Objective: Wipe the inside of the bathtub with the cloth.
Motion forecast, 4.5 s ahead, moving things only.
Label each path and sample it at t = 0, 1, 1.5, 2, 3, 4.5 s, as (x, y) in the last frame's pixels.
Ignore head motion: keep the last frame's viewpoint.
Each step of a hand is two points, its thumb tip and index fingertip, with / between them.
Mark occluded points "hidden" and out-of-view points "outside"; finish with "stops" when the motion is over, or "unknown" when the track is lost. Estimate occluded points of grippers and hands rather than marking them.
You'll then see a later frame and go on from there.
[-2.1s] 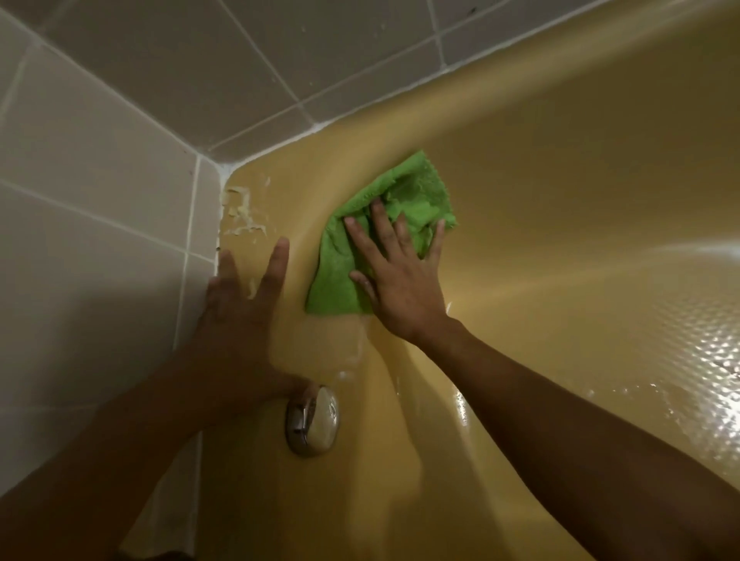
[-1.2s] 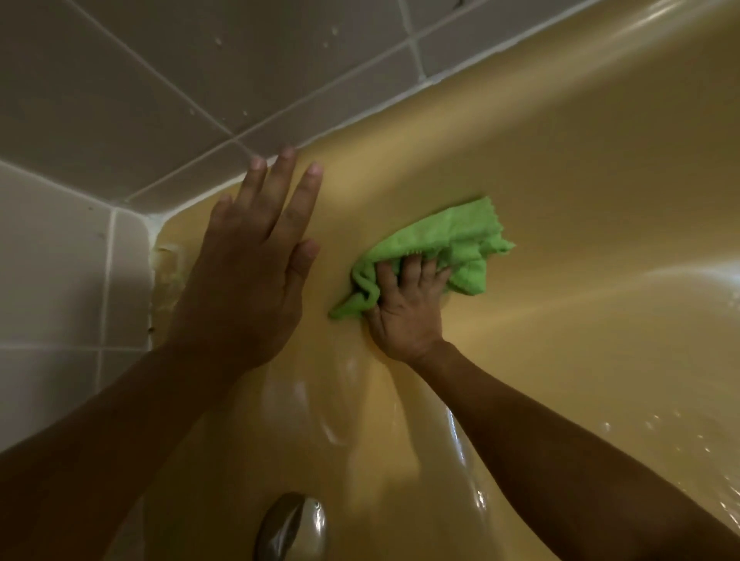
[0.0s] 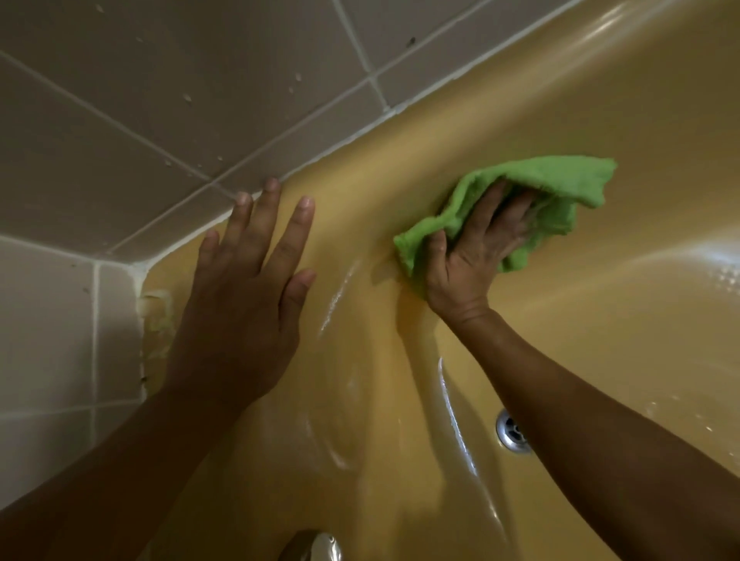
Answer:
green cloth: (505, 211) (578, 179) (492, 256) (561, 179) (555, 167) (603, 151)
left hand: (304, 271)/(301, 201) (325, 272)/(332, 196) (324, 267)/(334, 191) (332, 266)/(345, 191) (357, 238)/(358, 165) unknown
right hand: (439, 212)/(508, 166) (590, 135)/(672, 126) (511, 226)/(555, 216) (578, 131)/(630, 133) (476, 219)/(514, 148) (527, 210)/(535, 151)

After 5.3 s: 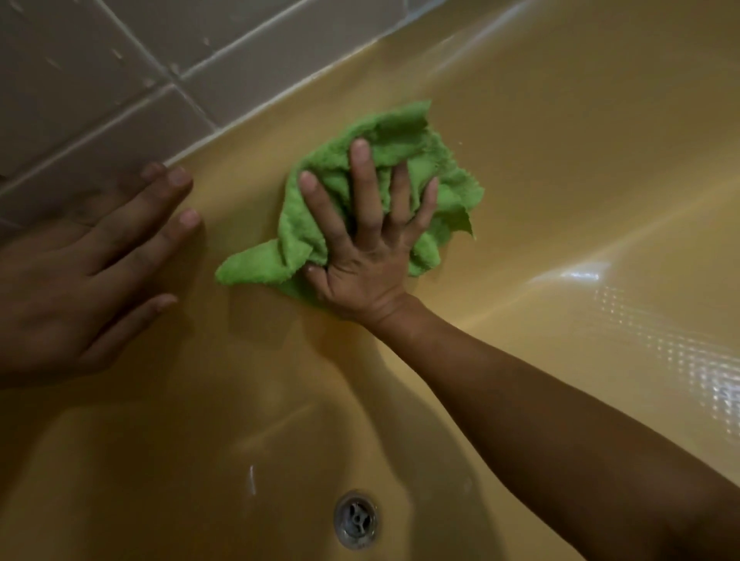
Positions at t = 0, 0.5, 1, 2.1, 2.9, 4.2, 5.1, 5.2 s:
green cloth: (364, 206) (430, 269) (423, 257) (419, 290) (467, 253) (604, 128) (648, 150) (624, 172)
right hand: (293, 253)/(300, 168) (375, 284)/(409, 230) (374, 286)/(390, 231) (422, 252)/(473, 249) (426, 239)/(493, 205) (661, 71)/(694, 99) (696, 101)/(734, 114) (655, 128)/(711, 132)

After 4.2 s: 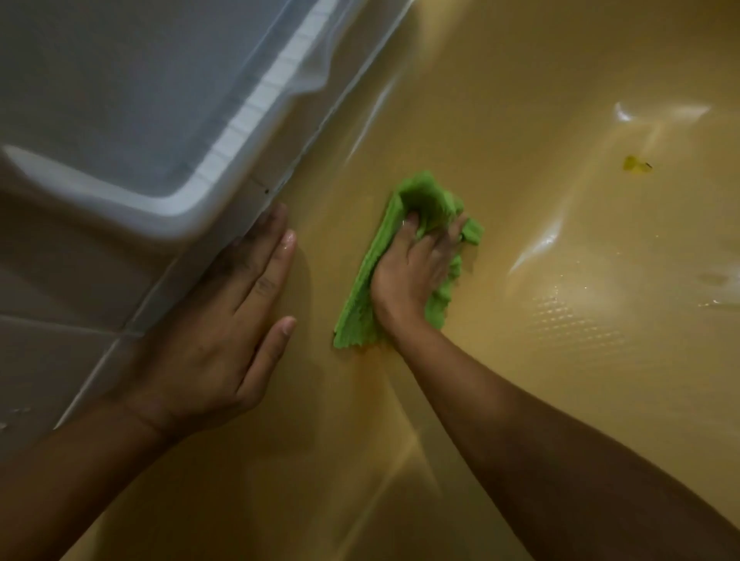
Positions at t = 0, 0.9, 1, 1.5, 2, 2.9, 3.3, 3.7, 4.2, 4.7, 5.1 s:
green cloth: (407, 260) (458, 248) (447, 277) (535, 264) (476, 214) (518, 129) (537, 95) (520, 98) (529, 126) (524, 122) (572, 53)
left hand: (293, 309)/(286, 225) (347, 230)/(342, 150) (350, 224)/(346, 146) (361, 199)/(366, 124) (408, 144)/(398, 80) (435, 99)/(439, 26) (433, 82)/outside (443, 65)/outside (459, 50)/outside (454, 41)/outside outside
right hand: (415, 214)/(460, 207) (465, 204)/(505, 191) (450, 234)/(493, 216) (514, 238)/(528, 209) (464, 196)/(489, 160) (487, 99)/(535, 61) (535, 33)/(577, 21) (502, 62)/(536, 32) (509, 93)/(558, 49) (506, 87)/(551, 48) (559, 12)/outside

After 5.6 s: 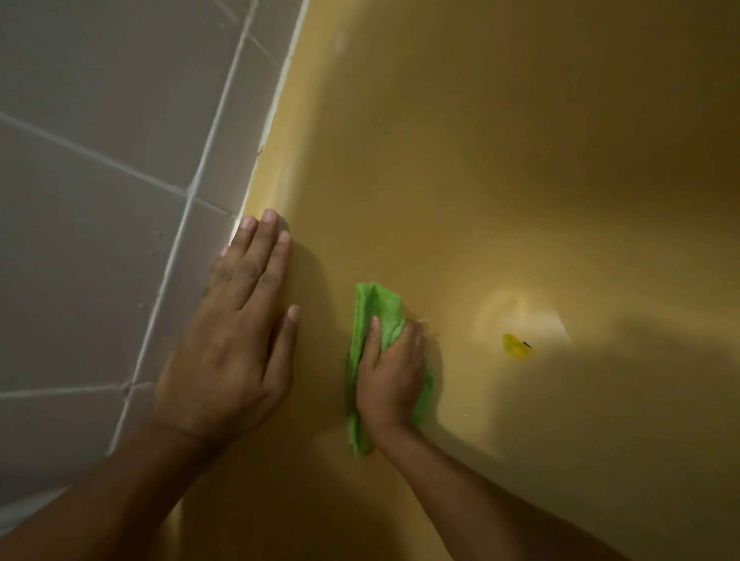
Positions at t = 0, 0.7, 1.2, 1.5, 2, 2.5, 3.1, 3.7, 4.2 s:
green cloth: (385, 361) (404, 333) (385, 174) (438, 200) (394, 185) (442, 226) (415, 104) (443, 109) (447, 111)
left hand: (289, 304)/(278, 229) (289, 289)/(277, 219) (295, 271)/(286, 194) (296, 259)/(290, 177) (308, 235)/(301, 157) (306, 237)/(298, 159) (312, 236)/(306, 159) (312, 220)/(307, 142) (328, 220)/(302, 139)
right hand: (378, 318)/(389, 330) (384, 296)/(411, 262) (344, 148)/(374, 91) (402, 177)/(428, 149) (373, 167)/(404, 149) (415, 213)/(465, 197) (396, 151)/(387, 76) (436, 156)/(399, 110) (473, 141)/(418, 145)

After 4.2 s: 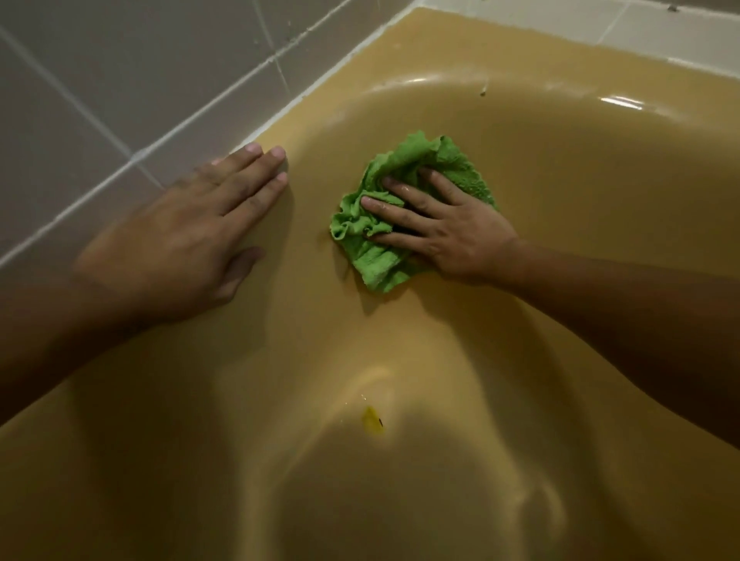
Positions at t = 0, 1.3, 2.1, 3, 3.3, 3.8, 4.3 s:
green cloth: (407, 211) (442, 233) (478, 306) (573, 253) (448, 293) (491, 444) (422, 380)
left hand: (262, 247)/(277, 168) (367, 345)/(326, 279) (627, 527)/(550, 453) outside outside outside outside
right hand: (415, 243)/(373, 222) (467, 278)/(418, 264) (507, 339)/(470, 321) (598, 312)/(557, 276) (470, 344)/(429, 321) (515, 483)/(492, 448) (427, 406)/(398, 374)

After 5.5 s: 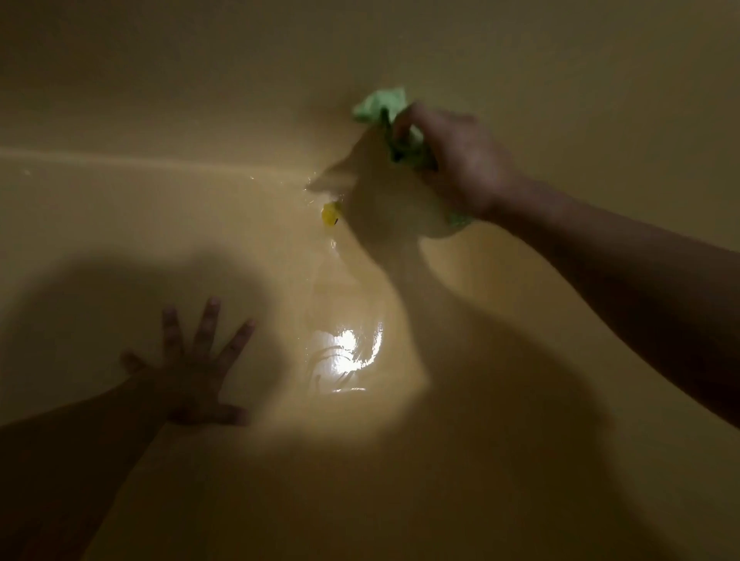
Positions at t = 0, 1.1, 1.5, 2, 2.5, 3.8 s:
green cloth: (410, 145) (358, 276) (300, 230) (325, 299) (229, 258) (109, 324)
left hand: (254, 427)/(247, 325) (228, 410)/(238, 310) (188, 403)/(155, 284) (163, 405)/(145, 287) (121, 414)/(94, 290) outside
right hand: (421, 165)/(402, 137) (351, 288)/(364, 248) (281, 241)/(307, 205) (317, 302)/(327, 287) (195, 292)/(198, 250) (83, 368)/(81, 313)

